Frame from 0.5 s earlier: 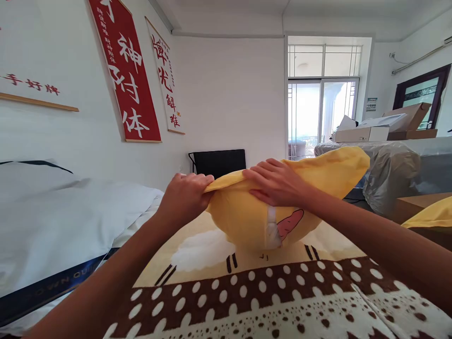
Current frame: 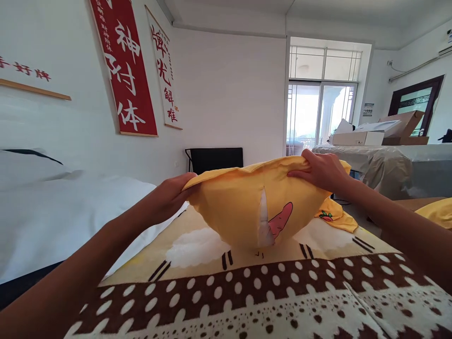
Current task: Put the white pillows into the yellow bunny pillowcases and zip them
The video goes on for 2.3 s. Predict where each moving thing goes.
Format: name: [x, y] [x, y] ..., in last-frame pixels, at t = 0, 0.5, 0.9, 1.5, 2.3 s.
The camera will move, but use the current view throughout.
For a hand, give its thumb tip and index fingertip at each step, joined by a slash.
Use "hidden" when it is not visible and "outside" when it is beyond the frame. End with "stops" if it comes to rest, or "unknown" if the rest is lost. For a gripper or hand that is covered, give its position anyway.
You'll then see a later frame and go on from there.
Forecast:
pillow in yellow bunny pillowcase: [258, 204] [254, 203] [245, 205] [232, 238] [238, 242]
right hand: [287, 173]/[304, 165] [276, 168]/[292, 165] [282, 168]/[299, 164] [245, 189]/[251, 199] [244, 195]/[257, 199]

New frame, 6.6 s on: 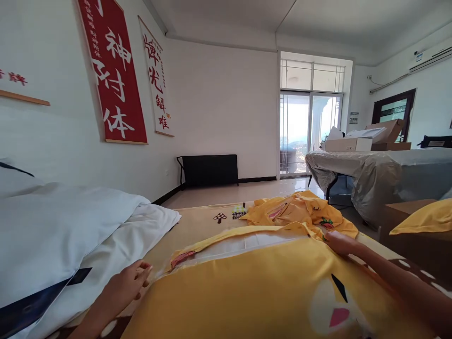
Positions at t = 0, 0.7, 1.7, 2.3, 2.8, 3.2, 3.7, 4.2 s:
pillow in yellow bunny pillowcase: [258, 287] [258, 288] [260, 282] [257, 288] [257, 294] [251, 286] [257, 284] [264, 277]
left hand: [156, 263]/[154, 273] [222, 261]/[213, 275] unknown
right hand: [321, 239]/[326, 242] [293, 249]/[300, 258] [300, 208]/[302, 209] [274, 228]/[274, 231] [260, 220]/[263, 226] [264, 223]/[266, 228] [304, 224]/[295, 223] [301, 223]/[297, 225]

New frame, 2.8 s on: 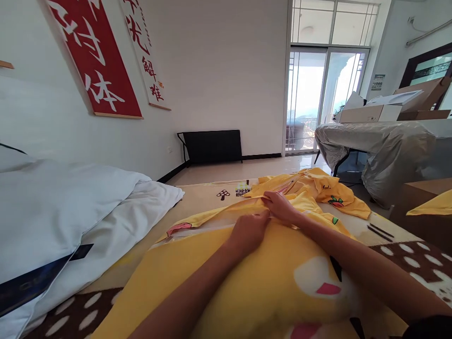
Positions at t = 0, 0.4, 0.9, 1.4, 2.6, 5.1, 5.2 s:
pillow in yellow bunny pillowcase: [258, 278] [251, 271] [258, 267] [266, 266] [270, 251] [272, 256] [272, 257]
left hand: [268, 222]/[266, 226] [262, 211]/[264, 208] [251, 226]/[250, 231] [245, 214]/[238, 227] [326, 225]/[316, 237] [317, 207]/[319, 203] [319, 209]/[319, 205]
right hand: [262, 200]/[266, 207] [267, 205]/[269, 211] [312, 205]/[301, 203] [310, 205]/[305, 207] [323, 211]/[309, 208] [321, 205]/[313, 201] [321, 206]/[313, 203]

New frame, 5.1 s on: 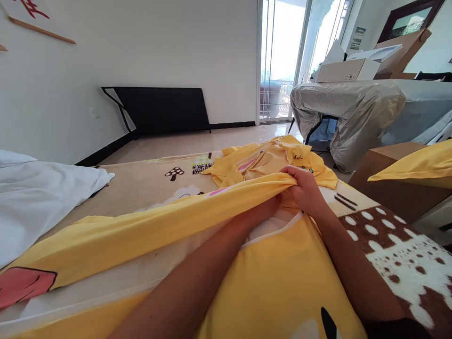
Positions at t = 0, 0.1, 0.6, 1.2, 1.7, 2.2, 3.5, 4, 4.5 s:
pillow in yellow bunny pillowcase: [219, 268] [218, 269] [213, 269] stops
right hand: [289, 189]/[279, 185] [289, 191]/[279, 187] [293, 188]/[280, 178] [288, 190]/[278, 183] [290, 190]/[280, 183] [290, 193]/[276, 176] [288, 187]/[275, 177] [289, 186]/[278, 177] [293, 186]/[281, 175]

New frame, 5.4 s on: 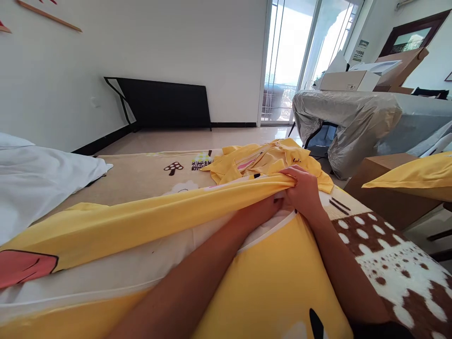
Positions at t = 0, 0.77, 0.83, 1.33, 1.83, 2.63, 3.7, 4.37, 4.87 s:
pillow in yellow bunny pillowcase: [212, 264] [215, 264] [214, 265] [210, 264] [207, 265] [205, 266] [203, 266] stops
left hand: [285, 194]/[288, 183] [283, 192]/[285, 177] [283, 190]/[284, 176] [282, 187]/[286, 177] [278, 189]/[283, 177] [284, 199]/[290, 194] [275, 184]/[276, 178] unknown
right hand: [290, 187]/[277, 176] [291, 186]/[275, 172] [291, 187]/[275, 171] [290, 188]/[276, 176] [290, 188]/[277, 176] [292, 188]/[278, 177] [287, 189]/[272, 181] [278, 194]/[270, 193] [278, 195]/[271, 197]

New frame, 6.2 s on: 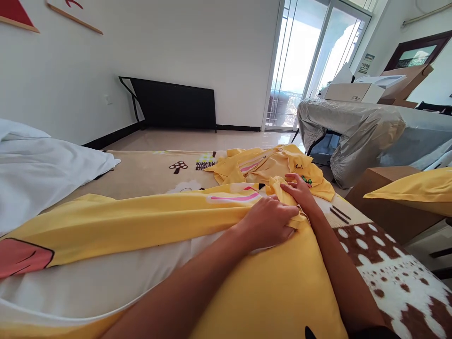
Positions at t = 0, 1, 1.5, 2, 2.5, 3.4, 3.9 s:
pillow in yellow bunny pillowcase: [201, 266] [133, 277] outside [76, 290] [159, 298] [168, 239] [149, 250]
right hand: [280, 184]/[282, 180] [391, 144]/[371, 147] [336, 110]/[324, 124] [345, 127]/[328, 133] [345, 174]/[319, 161] [277, 218]/[271, 218] [274, 212]/[276, 215]

